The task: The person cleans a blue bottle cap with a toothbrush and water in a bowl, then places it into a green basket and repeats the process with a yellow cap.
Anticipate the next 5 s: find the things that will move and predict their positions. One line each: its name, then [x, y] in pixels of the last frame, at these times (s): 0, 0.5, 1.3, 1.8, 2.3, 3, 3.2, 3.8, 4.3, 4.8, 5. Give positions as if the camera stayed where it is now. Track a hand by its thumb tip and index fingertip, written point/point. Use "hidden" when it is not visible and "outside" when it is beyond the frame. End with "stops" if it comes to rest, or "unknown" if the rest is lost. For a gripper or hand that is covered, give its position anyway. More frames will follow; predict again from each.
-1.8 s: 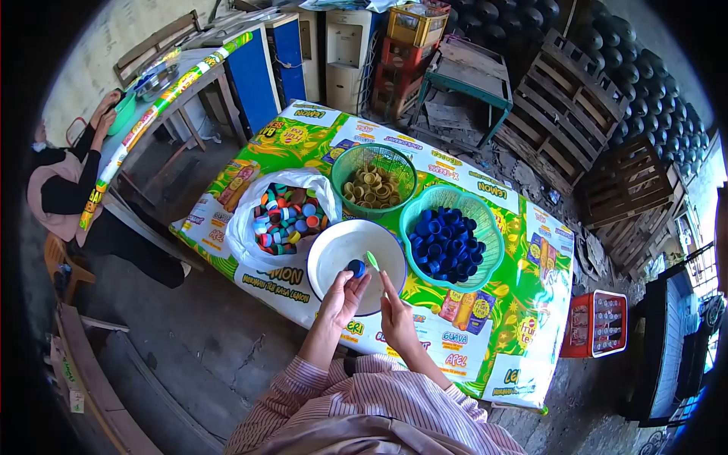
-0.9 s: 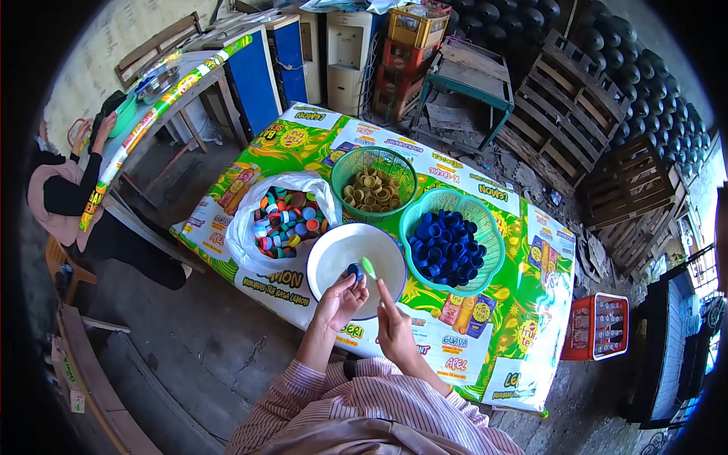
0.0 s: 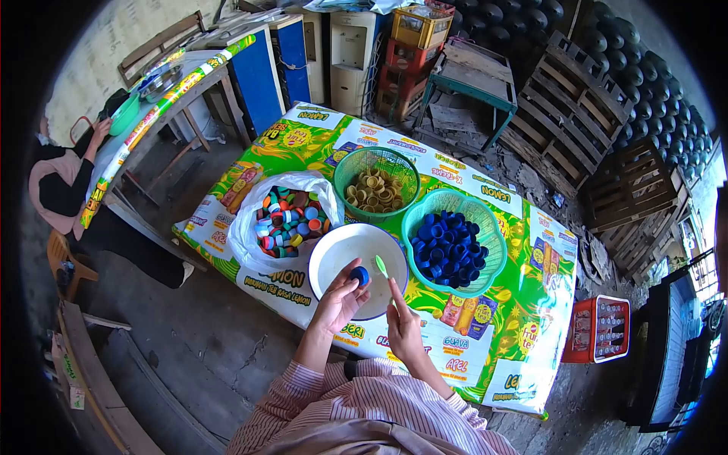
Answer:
left hand: [355, 281]/[357, 259] [363, 283]/[345, 250] [368, 287]/[338, 239] [366, 288]/[335, 237] [365, 289]/[327, 241] [356, 287]/[336, 236] stops

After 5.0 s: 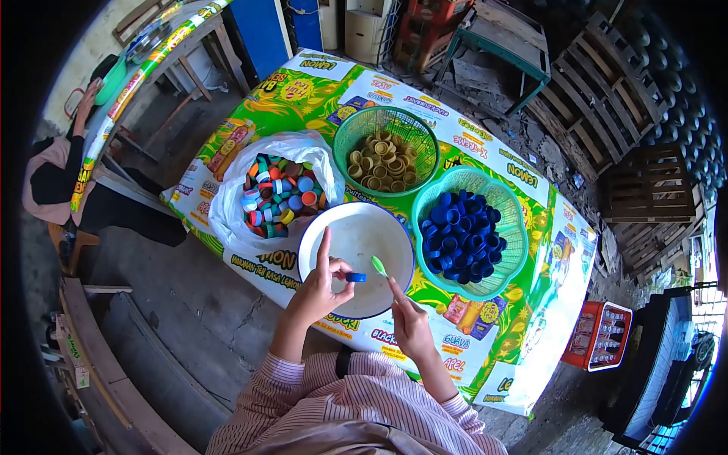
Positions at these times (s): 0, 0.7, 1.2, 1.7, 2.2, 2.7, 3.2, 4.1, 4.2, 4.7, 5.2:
green and white toothbrush: [391, 282] [383, 290] [389, 291] [391, 289] [389, 293] [392, 302] [375, 298] [381, 314] [381, 315] [360, 305] [341, 296]
blue bottle cap: [356, 278] [353, 276] [358, 278] [354, 283] [359, 280] [357, 286] [353, 285] [352, 278] [353, 279] [343, 273] [333, 263]
left hand: [352, 284]/[326, 228] [355, 283]/[330, 222] [354, 287]/[323, 228] [351, 289]/[319, 233] [360, 294]/[353, 253] [362, 295]/[318, 239] [355, 296]/[348, 270] [351, 288]/[354, 270] [351, 290]/[354, 273] [339, 283]/[345, 262] [327, 268]/[338, 256]
right hand: [396, 310]/[392, 282] [393, 313]/[388, 283] [397, 318]/[392, 288] [396, 318]/[393, 288] [394, 320]/[394, 291] [394, 330]/[394, 299] [377, 333]/[379, 299] [378, 339]/[391, 311] [380, 343]/[391, 312] [353, 334]/[369, 303] [332, 323]/[349, 296]

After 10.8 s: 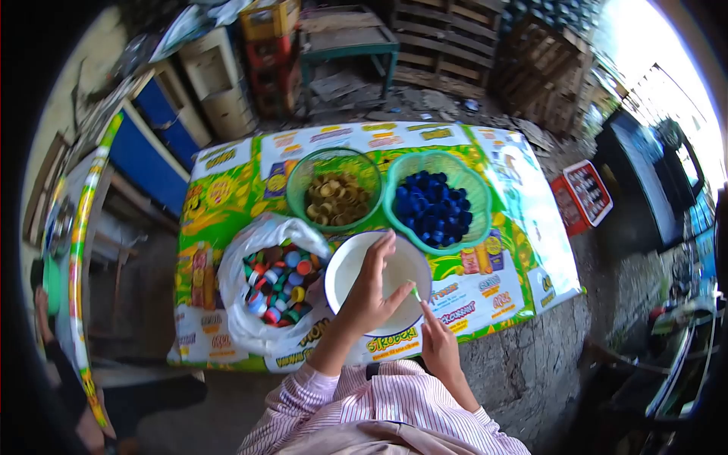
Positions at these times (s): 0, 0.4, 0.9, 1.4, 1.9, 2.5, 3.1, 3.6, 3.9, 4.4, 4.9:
green and white toothbrush: [423, 304] [408, 298] [410, 299] [414, 297] [290, 263] [300, 272] [383, 311] [448, 280] [469, 280] [461, 286] [461, 287]
blue bottle cap: hidden hidden hidden hidden hidden hidden [269, 285] [419, 316] [419, 316] [402, 314] [388, 304]
left hand: [413, 287]/[392, 234] [261, 295]/[259, 285] [254, 297]/[250, 277] [223, 276]/[210, 247] [230, 264]/[227, 257] [236, 261]/[231, 258] [266, 277]/[259, 276] [352, 294]/[350, 288] [391, 301]/[389, 290] [391, 316]/[390, 300] [381, 310]/[376, 298]
right hand: [424, 327]/[425, 303] [415, 322]/[411, 294] [416, 321]/[411, 294] [420, 318]/[415, 291] [296, 273]/[279, 253] [324, 285]/[302, 264] [406, 327]/[391, 308] [451, 310]/[442, 287] [473, 309]/[465, 288] [467, 313]/[457, 294] [464, 314]/[457, 295]

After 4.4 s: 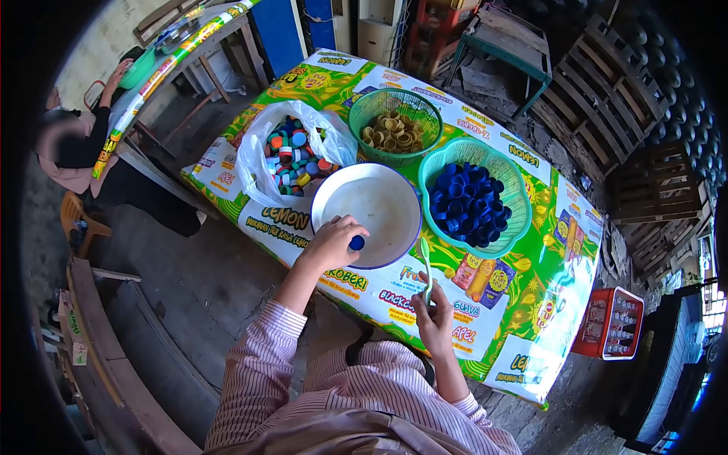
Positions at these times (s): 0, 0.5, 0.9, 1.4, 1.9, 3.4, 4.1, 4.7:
green and white toothbrush: [429, 271] [430, 274] [426, 274] [428, 269] [435, 263] [400, 233] [374, 243] [383, 234]
blue bottle cap: [356, 242] [355, 230] [354, 230] [357, 201] [355, 199] [361, 217] [363, 221] [358, 217]
left hand: [353, 248]/[363, 234] [353, 240]/[357, 226] [354, 242]/[355, 226] [363, 212]/[358, 203] [359, 211]/[355, 201] [352, 224]/[360, 206] [356, 229]/[362, 214] [353, 225]/[354, 209]
right hand: [413, 300]/[421, 276] [413, 300]/[421, 278] [408, 300]/[417, 277] [411, 297]/[420, 275] [415, 290]/[425, 270] [403, 272]/[411, 230] [387, 270]/[385, 240] [387, 267]/[388, 236]

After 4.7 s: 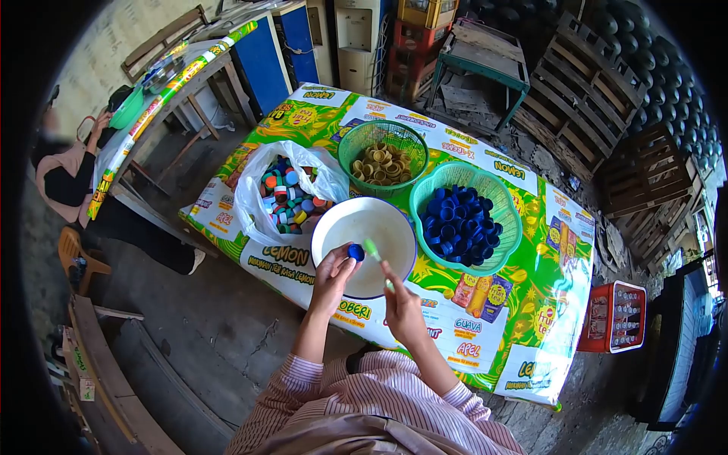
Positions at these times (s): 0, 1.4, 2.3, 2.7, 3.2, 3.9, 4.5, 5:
left hand: [352, 259]/[352, 244] [350, 256]/[355, 245] [350, 254]/[366, 248] [351, 253]/[368, 248] [335, 243]/[362, 252] [337, 241]/[364, 251] [346, 246]/[367, 254] [344, 248]/[366, 253]

